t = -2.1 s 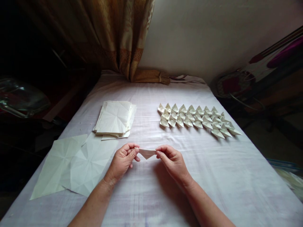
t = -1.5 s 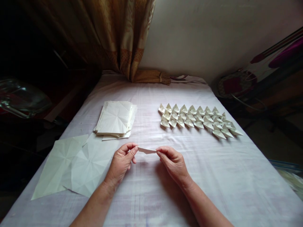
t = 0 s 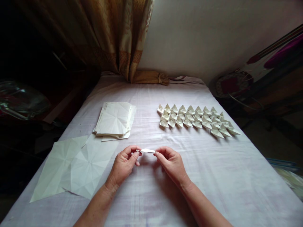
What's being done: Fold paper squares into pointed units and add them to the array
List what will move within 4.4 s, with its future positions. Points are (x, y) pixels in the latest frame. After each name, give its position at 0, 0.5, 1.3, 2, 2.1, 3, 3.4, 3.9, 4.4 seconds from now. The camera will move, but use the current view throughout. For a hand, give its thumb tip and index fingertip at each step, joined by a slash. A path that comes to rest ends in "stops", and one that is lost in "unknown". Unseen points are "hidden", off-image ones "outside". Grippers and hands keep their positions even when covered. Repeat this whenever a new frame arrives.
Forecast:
small folded white paper: (147, 151) (147, 147) (145, 149) (142, 147) (142, 146) (144, 151) (146, 151) (143, 154) (142, 153)
left hand: (140, 152)/(141, 151) (140, 153)/(142, 148) (139, 154)/(140, 147) (139, 152)/(142, 153) (140, 153)/(144, 155) (145, 156)/(146, 152) (144, 157)/(146, 154) (142, 159)/(146, 157) (144, 156)/(145, 153)
right hand: (155, 153)/(156, 156) (155, 152)/(154, 149) (152, 151)/(149, 151) (148, 153)/(143, 150) (147, 153)/(142, 150) (149, 147)/(147, 149) (149, 148)/(147, 147) (145, 153)/(142, 153) (145, 150)/(144, 153)

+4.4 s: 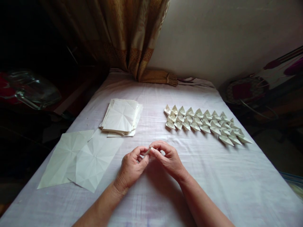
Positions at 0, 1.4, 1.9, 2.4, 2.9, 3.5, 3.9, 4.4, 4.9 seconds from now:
small folded white paper: (148, 152) (150, 156) (150, 155) (151, 157) (150, 157) (150, 153) (152, 156) (151, 152) (150, 150)
left hand: (150, 155)/(150, 152) (148, 151)/(148, 147) (148, 154)/(150, 155) (151, 154)/(151, 157) (151, 153)/(151, 156) (150, 151)/(146, 145) (148, 151)/(148, 152) (146, 152)/(148, 151) (145, 162)/(151, 152)
right hand: (151, 149)/(150, 152) (154, 159)/(152, 155) (153, 157)/(153, 158) (155, 159)/(158, 163) (154, 157)/(154, 156) (152, 157)/(151, 155) (156, 149)/(155, 148) (155, 145)/(152, 143) (152, 154)/(151, 142)

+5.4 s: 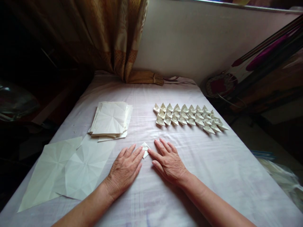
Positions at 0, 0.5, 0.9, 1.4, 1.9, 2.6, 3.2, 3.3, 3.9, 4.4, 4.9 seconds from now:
small folded white paper: (145, 150) (145, 150) (144, 151) (146, 150) (144, 150) (144, 149) (145, 153) (144, 152) (142, 145) (144, 145) (146, 148)
left hand: (141, 162)/(146, 152) (141, 162)/(146, 152) (141, 162)/(145, 152) (140, 162)/(145, 152) (139, 162)/(144, 152) (143, 156)/(144, 150) (141, 153)/(141, 159) (140, 154)/(139, 164) (140, 157)/(145, 148) (143, 160)/(146, 150) (145, 161)/(148, 149)
right hand: (153, 161)/(148, 150) (146, 160)/(145, 145) (143, 156)/(143, 143) (151, 162)/(150, 147) (144, 162)/(141, 147) (149, 159)/(147, 147) (149, 146)/(145, 144) (148, 145)/(144, 143) (145, 145)/(141, 140) (148, 150)/(147, 139) (153, 157)/(147, 150)

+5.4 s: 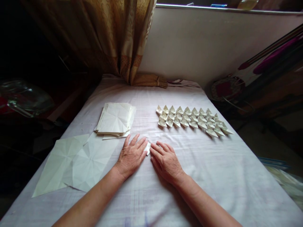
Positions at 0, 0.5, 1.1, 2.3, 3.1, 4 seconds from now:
left hand: (146, 150)/(149, 142) (143, 145)/(147, 142) (143, 143)/(147, 142) (142, 149)/(142, 149) (141, 150)/(139, 153) (140, 151)/(139, 154)
right hand: (152, 156)/(148, 149) (148, 155)/(149, 153) (149, 156)/(146, 149) (151, 148)/(149, 149) (151, 149)/(153, 153) (150, 149)/(153, 153)

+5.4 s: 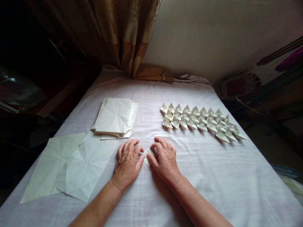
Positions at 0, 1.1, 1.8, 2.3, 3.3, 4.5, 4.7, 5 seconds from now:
small folded white paper: (147, 157) (150, 159) (152, 151) (152, 157) (153, 154) stops
left hand: (142, 155)/(143, 153) (150, 155)/(151, 153) (149, 153)/(151, 151) (148, 161)/(148, 161) (149, 153)/(147, 156) (150, 152)/(146, 154) (150, 151)/(147, 153) (149, 151)/(148, 151)
right hand: (150, 153)/(151, 149) (165, 158)/(162, 157) (158, 151)/(156, 154) (159, 163)/(156, 162) (158, 156)/(158, 159) (163, 157)/(162, 159) stops

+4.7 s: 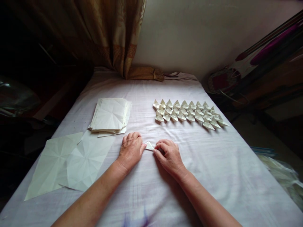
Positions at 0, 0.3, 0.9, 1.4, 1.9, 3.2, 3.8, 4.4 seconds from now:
small folded white paper: (149, 147) (148, 146) (148, 145) (146, 146) (148, 144) (145, 142) stops
left hand: (144, 144)/(142, 145) (144, 144)/(142, 143) (143, 144)/(142, 144) (137, 144)/(138, 145) (145, 145)/(144, 145) (144, 144)/(144, 141) (141, 140)/(143, 144) (141, 141)/(141, 142)
right hand: (156, 148)/(156, 151) (155, 147)/(155, 150) (148, 146)/(150, 143) (150, 146)/(150, 143) (151, 147)/(150, 143) (149, 142)/(148, 149) (147, 143)/(147, 153) (147, 147)/(146, 139)

